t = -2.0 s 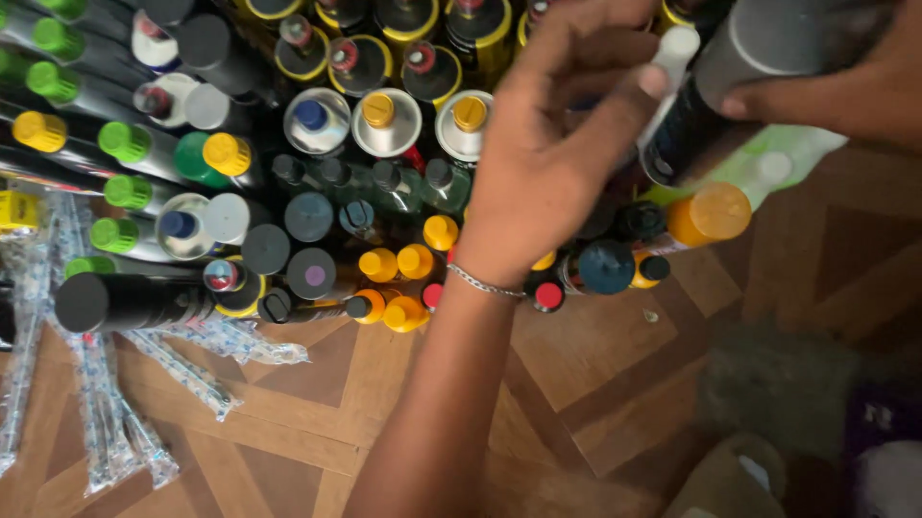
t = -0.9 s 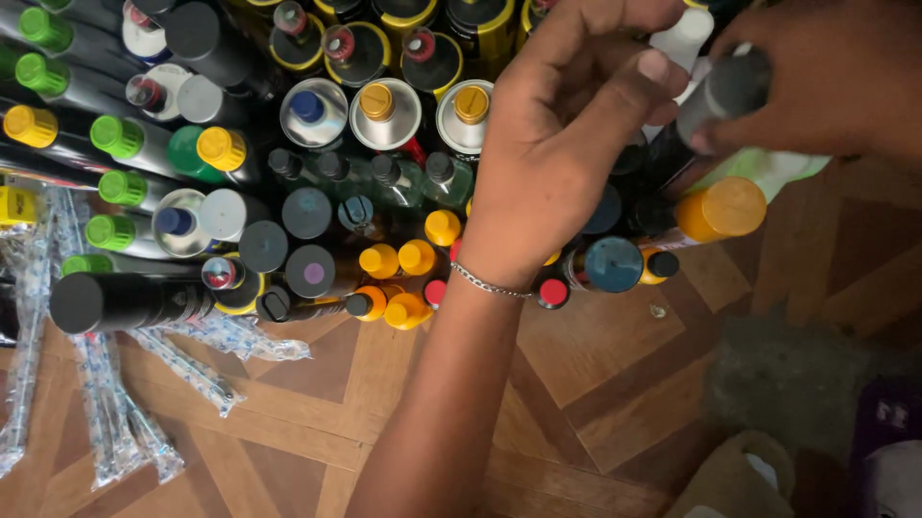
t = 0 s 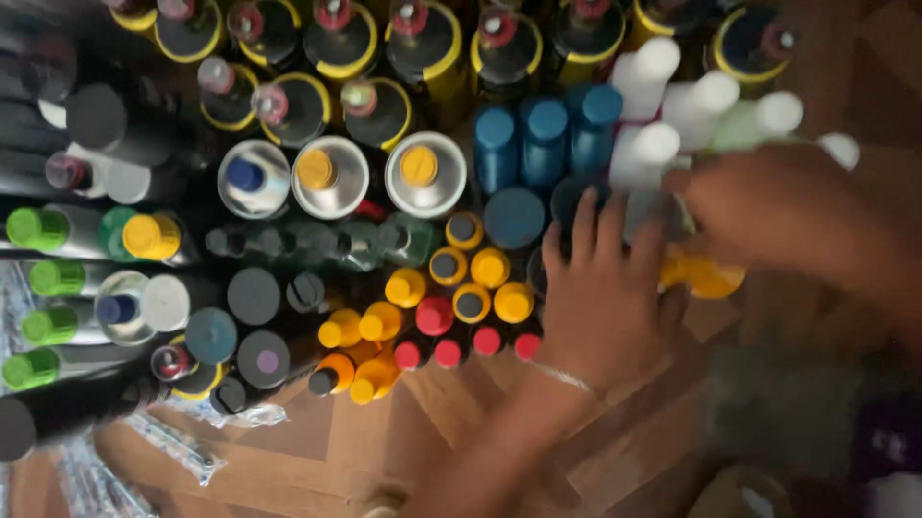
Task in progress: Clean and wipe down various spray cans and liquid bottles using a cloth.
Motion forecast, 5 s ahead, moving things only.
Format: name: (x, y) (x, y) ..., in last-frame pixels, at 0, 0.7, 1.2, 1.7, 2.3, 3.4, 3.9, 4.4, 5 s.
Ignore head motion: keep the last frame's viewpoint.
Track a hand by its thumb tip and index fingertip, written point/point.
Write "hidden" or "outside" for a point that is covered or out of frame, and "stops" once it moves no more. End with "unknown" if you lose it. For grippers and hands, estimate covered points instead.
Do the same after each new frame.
spray can with orange cap: (694, 273) (693, 241) (760, 254) outside outside outside outside outside hidden
left hand: (685, 292)/(658, 207) (654, 271)/(643, 195) (657, 263)/(651, 188) (874, 462)/(823, 291) outside/(829, 380) outside/(877, 401) outside/(854, 390) outside/(854, 382) outside/(872, 393)
right hand: (688, 257)/(680, 187) (683, 275)/(691, 201) (732, 278)/(749, 185) (841, 423)/(882, 295) outside/(909, 390) outside outside outside outside

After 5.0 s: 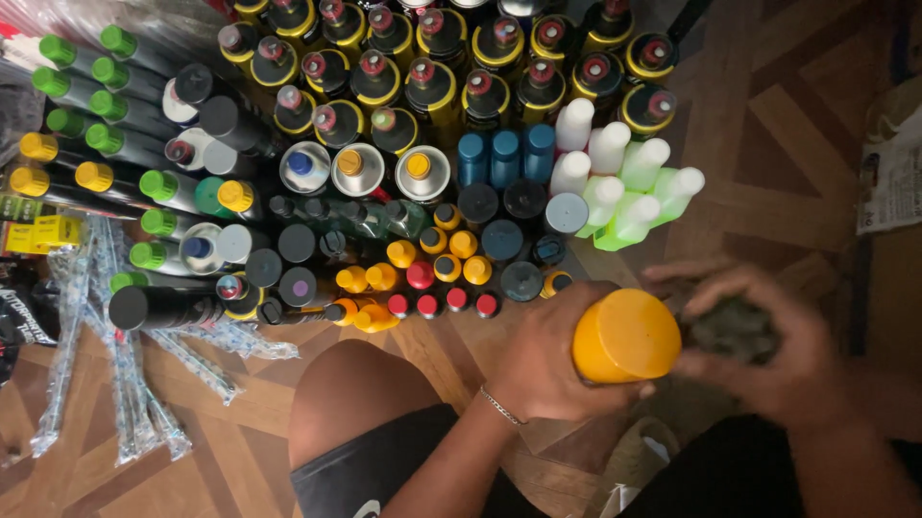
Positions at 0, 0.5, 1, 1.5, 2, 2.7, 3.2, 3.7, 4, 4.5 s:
spray can with orange cap: (608, 341) (609, 347) (605, 345) (603, 342) (605, 345) (613, 333) (590, 285) (588, 255) stops
green coolant bottle with white cap: (627, 222) (627, 222) (627, 222) (627, 222) (627, 222) (627, 222) (627, 222) (627, 222) (635, 231) (628, 345)
dark grey cloth: (732, 331) (704, 362) (699, 362) (697, 360) (694, 365) (694, 348) (622, 289) (659, 227) (657, 226) (745, 360)
left hand: (639, 393)/(619, 303) (630, 398)/(626, 306) (622, 397)/(619, 305) (619, 393)/(616, 300) (621, 395)/(618, 304) (601, 356)/(601, 261) (529, 296)/(525, 268) (521, 311)/(520, 283) (537, 332)/(542, 299) (632, 409)/(614, 291)
right hand: (675, 368)/(695, 319) (647, 405)/(653, 336) (643, 399)/(660, 345) (637, 393)/(654, 336) (639, 396)/(639, 331) (644, 374)/(636, 285) (602, 311)/(611, 261) (652, 237)/(660, 196) (641, 238)/(652, 206) (678, 381)/(667, 307)

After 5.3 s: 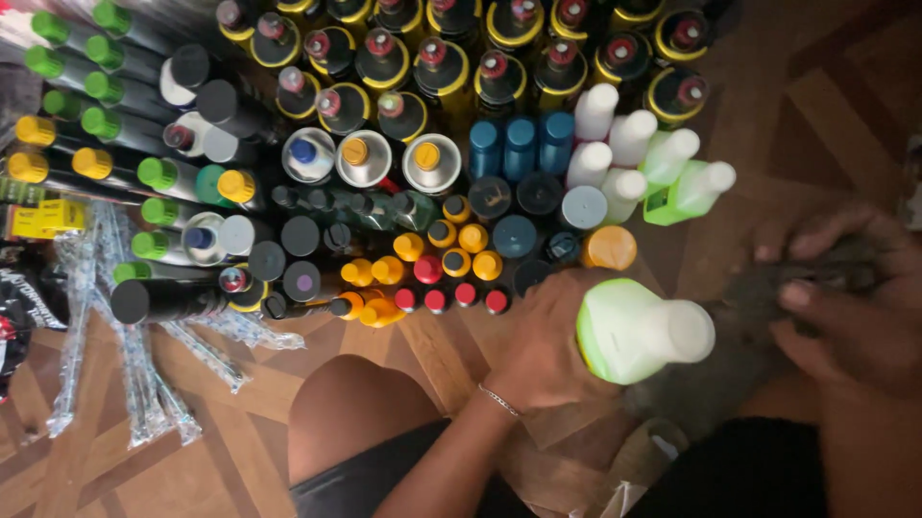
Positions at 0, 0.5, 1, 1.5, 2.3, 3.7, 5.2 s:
green coolant bottle with white cap: (627, 332) (612, 341) (578, 303) (569, 332) (546, 301) (523, 271) (540, 324)
dark grey cloth: (800, 292) (709, 332) (698, 279) (753, 288) (655, 294) (699, 281) (586, 324)
left hand: (617, 379)/(612, 279) (596, 389)/(597, 289) (579, 341)/(557, 255) (592, 382)/(561, 268) (563, 330)/(522, 241) (546, 304)/(500, 227) (482, 272)/(540, 266)
right hand: (785, 300)/(806, 264) (667, 351)/(670, 331) (659, 288)/(674, 267) (729, 273)/(740, 253) (620, 316)/(612, 281) (657, 301)/(652, 294) (569, 283)/(547, 256)

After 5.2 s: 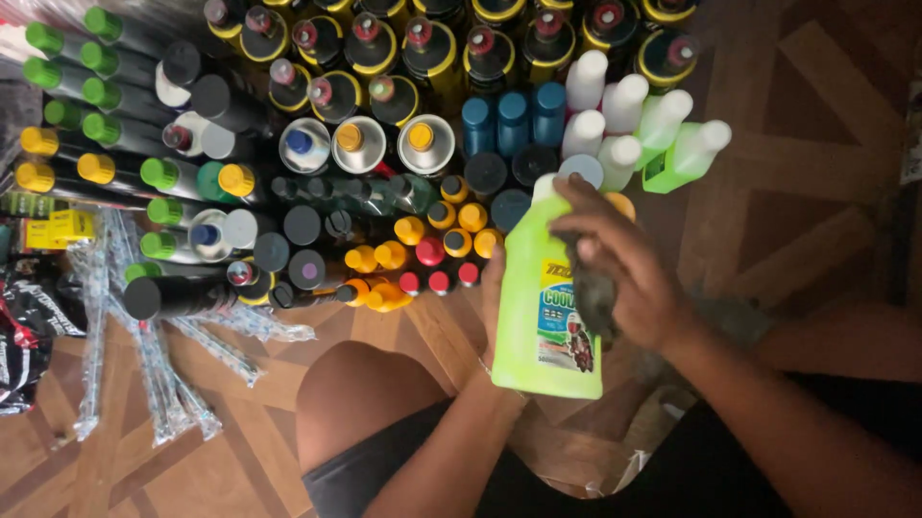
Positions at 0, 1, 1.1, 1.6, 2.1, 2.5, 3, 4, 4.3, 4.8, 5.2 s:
green coolant bottle with white cap: (549, 299) (579, 258) (583, 277) (508, 243) (554, 251) (637, 318) (574, 288) (640, 200) stops
green coolant bottle with white cap: (617, 160) (617, 160) (617, 160) (617, 160) (617, 160) (617, 160) (617, 160) (617, 160) (609, 169) (597, 185) (366, 459)
dark grey cloth: (592, 292) (652, 294) (656, 284) hidden hidden hidden (632, 244) (674, 157) (679, 152) (691, 137) (572, 330)
left hand: (489, 251)/(547, 242) (498, 227)/(534, 204) (497, 238)/(560, 217) (459, 233)/(510, 206) (538, 247)/(572, 231) (678, 344)/(623, 246) (573, 340)/(553, 233) (565, 359)/(565, 302) (545, 366)/(544, 310) (542, 364)/(532, 291) (562, 381)/(511, 279)
right hand: (573, 253)/(550, 228) (618, 272)/(585, 222) (633, 269)/(581, 220) (516, 340)/(515, 270) (593, 245)/(580, 205) (649, 194)/(631, 169) (584, 255)/(588, 196) (643, 169)/(665, 146) (617, 180)/(618, 139) (651, 163)/(659, 110) (522, 363)/(491, 302)

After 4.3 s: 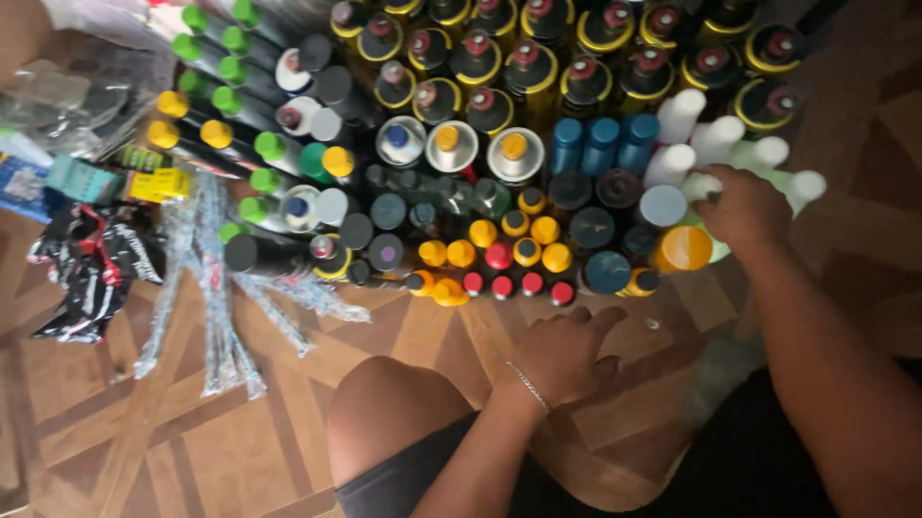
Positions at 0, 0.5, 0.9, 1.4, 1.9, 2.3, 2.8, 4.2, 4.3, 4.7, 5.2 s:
green coolant bottle with white cap: (700, 189) (727, 180) (610, 320) (610, 281) (607, 264) (616, 247) (646, 224) (625, 227) (625, 230) (641, 232) (639, 226)
dark grey cloth: (761, 186) (790, 166) (696, 304) (640, 256) (630, 234) (644, 229) (866, 218) (684, 244) (697, 253) (800, 230) (698, 237)
left hand: (616, 364)/(619, 312) (626, 354)/(626, 284) (655, 367)/(627, 260) (645, 335)/(617, 230) (636, 305)/(607, 230) (633, 289)/(606, 217) (659, 284)/(632, 199) (637, 284)/(629, 203) (634, 284)/(628, 207) (650, 290)/(632, 211) (642, 285)/(631, 205)
right hand: (690, 208)/(695, 170) (746, 186)/(762, 138) (637, 332)/(617, 272) (643, 282)/(636, 180) (604, 249)/(634, 197) (626, 253)/(653, 194) (884, 190)/(839, 167) (663, 260)/(687, 208) (663, 264)/(681, 221) (782, 242)/(758, 226) (671, 237)/(672, 205)

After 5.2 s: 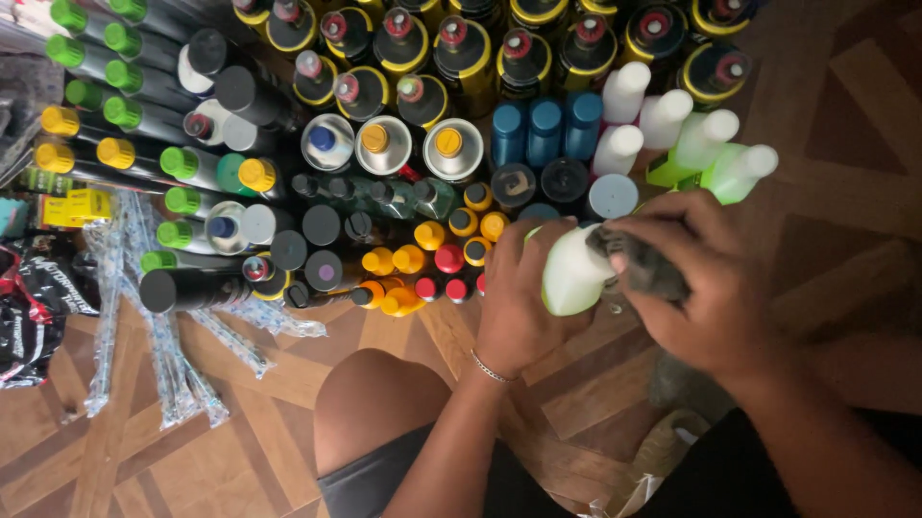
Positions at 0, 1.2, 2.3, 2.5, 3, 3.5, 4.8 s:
green coolant bottle with white cap: (569, 270) (589, 290) (544, 273) (553, 274) (523, 267) (553, 285) (532, 276)
dark grey cloth: (643, 265) (699, 301) (753, 273) (685, 310) (682, 336) (787, 359) (648, 301)
left hand: (591, 306)/(571, 224) (606, 335)/(600, 248) (580, 305)/(569, 240) (582, 313)/(581, 240) (547, 288)/(563, 241) (582, 321)/(559, 266) (562, 302)/(564, 247)
right hand: (614, 264)/(613, 227) (669, 299)/(672, 262) (700, 274)/(711, 245) (652, 304)/(644, 266) (650, 348)/(627, 319) (786, 380)/(766, 339) (664, 315)/(637, 276)

